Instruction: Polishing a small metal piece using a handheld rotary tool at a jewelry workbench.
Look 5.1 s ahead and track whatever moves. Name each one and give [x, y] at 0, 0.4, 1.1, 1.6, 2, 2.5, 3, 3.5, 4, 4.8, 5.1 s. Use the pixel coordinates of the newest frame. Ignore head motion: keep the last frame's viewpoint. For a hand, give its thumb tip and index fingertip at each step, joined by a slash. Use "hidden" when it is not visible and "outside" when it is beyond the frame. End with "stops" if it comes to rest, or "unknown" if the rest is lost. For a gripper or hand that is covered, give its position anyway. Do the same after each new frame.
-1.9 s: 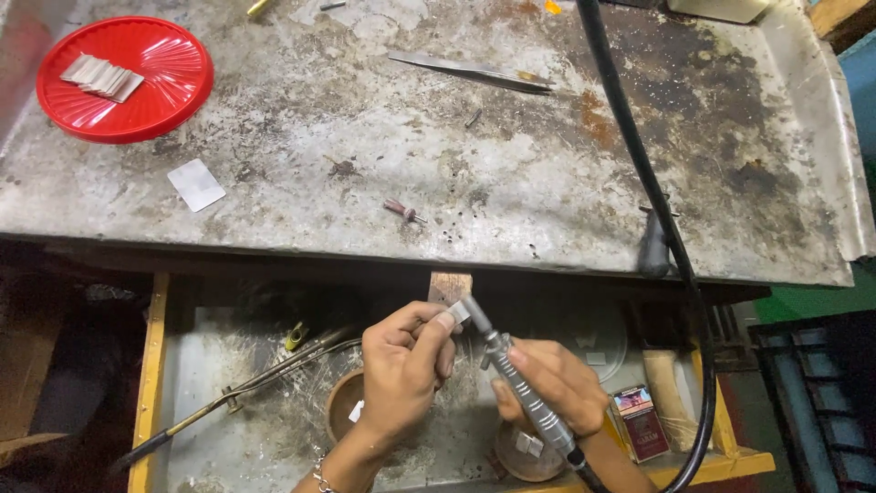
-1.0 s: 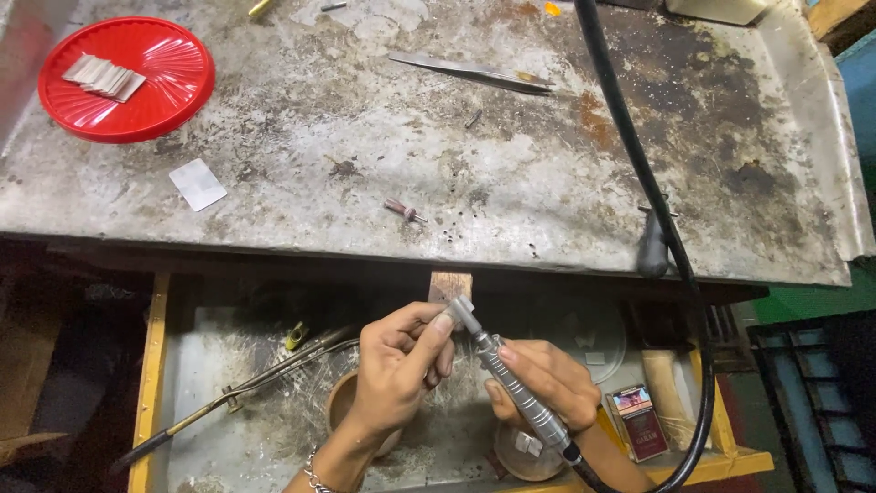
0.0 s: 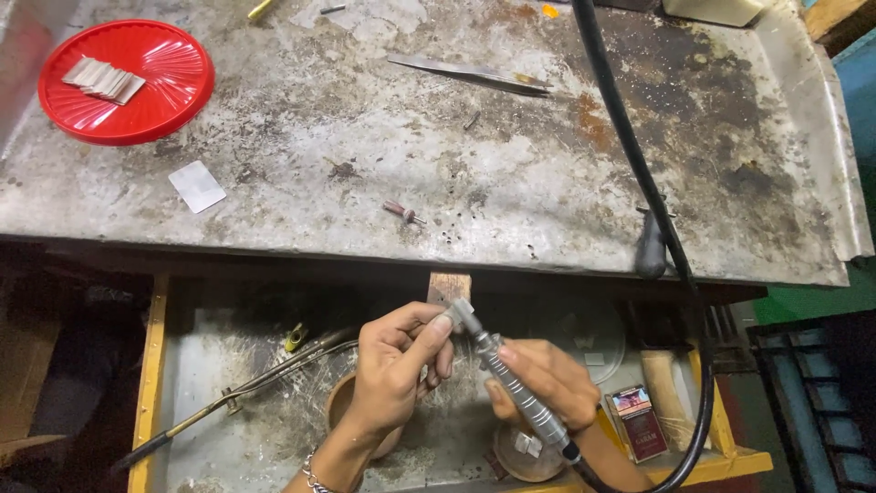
silver rotary tool handpiece: [520, 392] [532, 389] [520, 393] [519, 392] [519, 393] [516, 395] [523, 388] [515, 394] [523, 389] [550, 387] [561, 380]
small rectangular metal piece: [458, 311] [460, 309] [459, 310] [458, 310] [458, 312] [458, 312] [457, 314] [458, 312] [457, 315] [478, 344] [486, 345]
left hand: [447, 321]/[465, 330] [449, 316]/[462, 331] [449, 318]/[465, 329] [448, 320]/[466, 328] [448, 320]/[466, 328] [448, 321]/[463, 328] [448, 321]/[464, 330] [447, 320]/[464, 331] [448, 320]/[462, 331] [468, 346]/[473, 367] [476, 348]/[479, 368]
right hand: [491, 379]/[504, 355] [505, 378]/[522, 352] [490, 379]/[503, 352] [488, 381]/[500, 355] [487, 386]/[501, 356] [490, 386]/[502, 356] [492, 386]/[504, 357] [490, 384]/[502, 359] [494, 382]/[507, 356] [516, 386]/[532, 376] [530, 389]/[541, 371]

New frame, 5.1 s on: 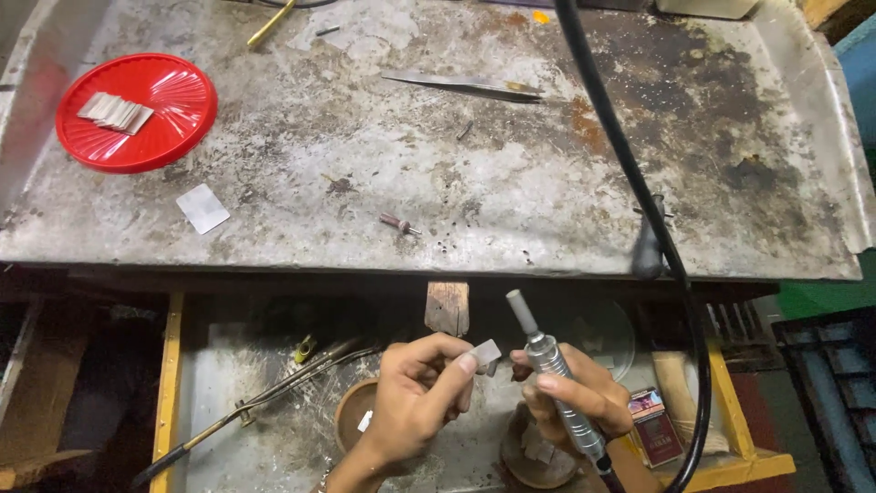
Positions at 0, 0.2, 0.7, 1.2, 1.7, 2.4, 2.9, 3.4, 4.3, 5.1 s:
silver rotary tool handpiece: [560, 388] [558, 392] [569, 379] [563, 384] [555, 388] [557, 374] [566, 387] [543, 399] [526, 407] [522, 406]
small rectangular metal piece: [485, 353] [484, 351] [498, 363] [507, 363] [498, 360] [505, 360] [480, 341] [464, 330] stops
left hand: [475, 357]/[479, 377] [472, 354]/[479, 373] [491, 367]/[500, 382] [511, 375]/[510, 400] [498, 369]/[497, 360] [497, 368]/[500, 372] [474, 348]/[477, 365] [456, 337]/[460, 350] stops
right hand: [530, 397]/[538, 379] [531, 396]/[538, 383] [527, 372]/[545, 377] [522, 377]/[541, 384] [521, 400]/[525, 386] [516, 365]/[531, 367] [540, 397]/[543, 379] [517, 393]/[528, 365] [500, 400]/[511, 369] [503, 402]/[512, 369]

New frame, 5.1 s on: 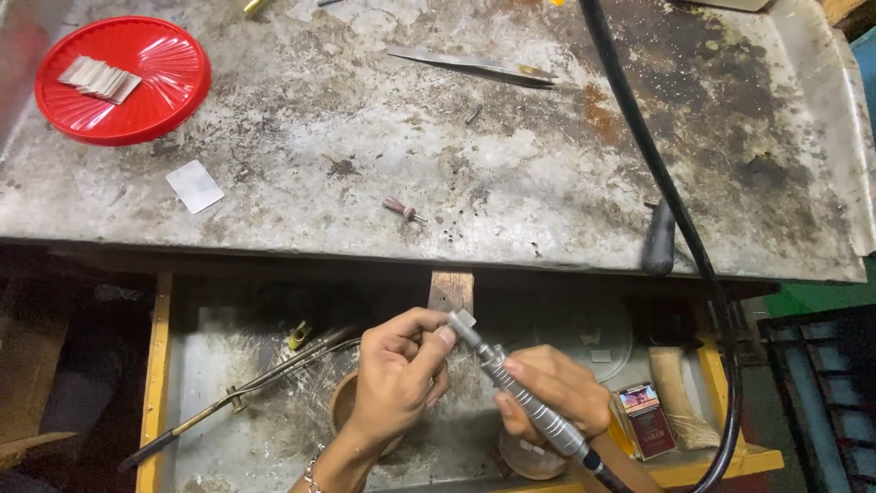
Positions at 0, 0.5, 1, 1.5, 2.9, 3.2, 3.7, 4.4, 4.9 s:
silver rotary tool handpiece: [524, 397] [528, 394] [575, 380] [543, 393] [525, 398] [531, 393] [530, 402] [544, 384] [523, 399]
left hand: [453, 329]/[467, 335] [453, 327]/[466, 336] [453, 327]/[454, 348] [457, 324]/[460, 344] [454, 326]/[467, 336] [453, 326]/[465, 338] [455, 326]/[463, 341] [455, 325]/[458, 343] [455, 325]/[465, 338]
right hand: [503, 392]/[516, 361] [500, 392]/[511, 360] [549, 381]/[565, 354] [518, 392]/[531, 361] [502, 389]/[513, 363] [501, 397]/[514, 368] [508, 392]/[521, 374] [516, 380]/[531, 356] [504, 388]/[514, 369]

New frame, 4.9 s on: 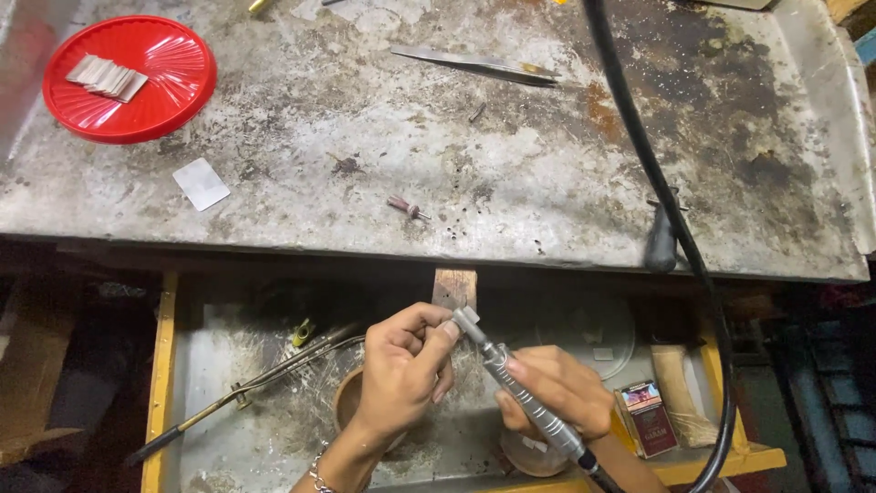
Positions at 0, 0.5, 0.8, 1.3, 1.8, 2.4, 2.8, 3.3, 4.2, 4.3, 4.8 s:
silver rotary tool handpiece: [526, 397] [541, 390] [540, 383] [524, 394] [538, 382] [530, 385] [534, 379] [554, 382] [535, 383] [539, 383] [524, 394]
right hand: [506, 386]/[516, 367] [512, 386]/[526, 363] [514, 382]/[525, 361] [497, 386]/[512, 361] [510, 375]/[525, 355] [501, 375]/[515, 353] [506, 375]/[520, 355] [527, 373]/[546, 348] [507, 372]/[522, 351] [511, 374]/[525, 351] [501, 381]/[513, 361]

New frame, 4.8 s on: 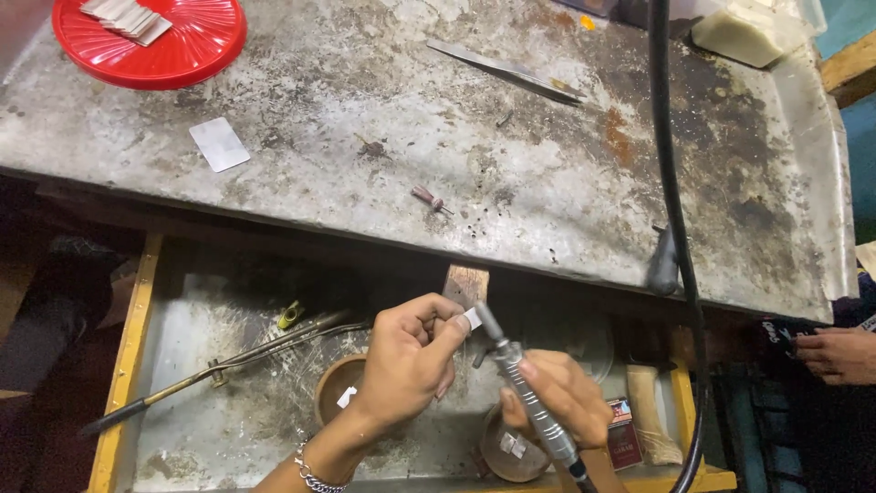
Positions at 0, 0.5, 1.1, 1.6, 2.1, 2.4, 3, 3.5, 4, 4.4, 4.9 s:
silver rotary tool handpiece: [527, 397] [520, 397] [538, 395] [590, 383] [575, 406] [581, 403] [583, 404] [581, 397] [577, 391] [547, 395] [535, 395]
small rectangular metal piece: [472, 319] [473, 317] [476, 317] [513, 370] [513, 390] [521, 379] [523, 371] [522, 368] [485, 320] [475, 312] [476, 312]
left hand: [470, 317]/[474, 335] [470, 318]/[478, 334] [471, 319]/[469, 339] [505, 375]/[499, 387] [504, 390]/[497, 404] [488, 364]/[498, 354] [503, 368]/[511, 353] [500, 367]/[503, 355] [478, 326]/[480, 334] [470, 317]/[475, 328] [469, 319]/[474, 327]
right hand: [503, 382]/[520, 364] [497, 380]/[514, 362] [508, 381]/[525, 361] [558, 376]/[571, 380] [527, 410]/[559, 407] [532, 403]/[566, 401] [529, 395]/[570, 400] [532, 391]/[567, 390] [559, 388]/[562, 372] [525, 385]/[540, 356] [510, 390]/[525, 365]

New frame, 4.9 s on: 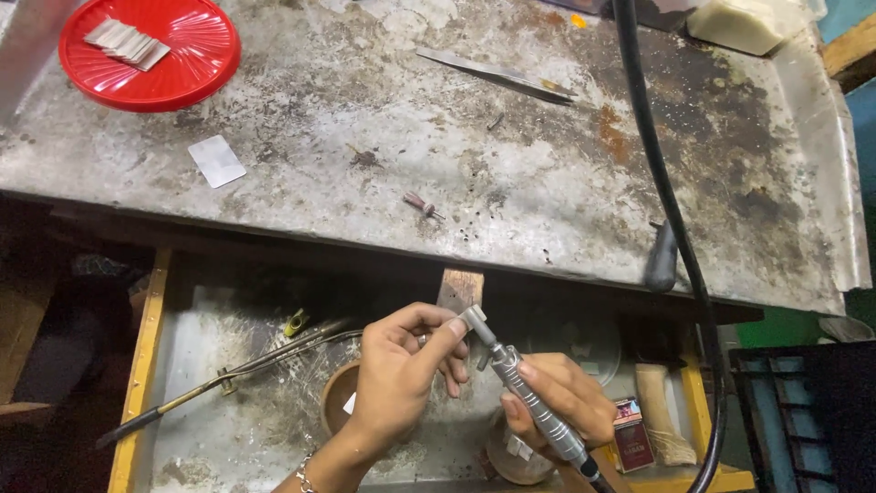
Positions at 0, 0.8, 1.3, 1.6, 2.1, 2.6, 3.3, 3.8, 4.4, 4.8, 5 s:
silver rotary tool handpiece: [531, 397] [537, 391] [538, 389] [526, 395] [526, 392] [533, 385] [524, 404] [549, 395] [544, 385] [522, 385] [532, 394]
right hand: [507, 393]/[519, 368] [514, 381]/[527, 359] [515, 382]/[528, 360] [500, 386]/[515, 361] [501, 383]/[517, 358] [510, 375]/[524, 352] [493, 388]/[511, 367] [518, 380]/[542, 359] [512, 388]/[536, 358] [494, 372]/[514, 351] [502, 380]/[522, 362]

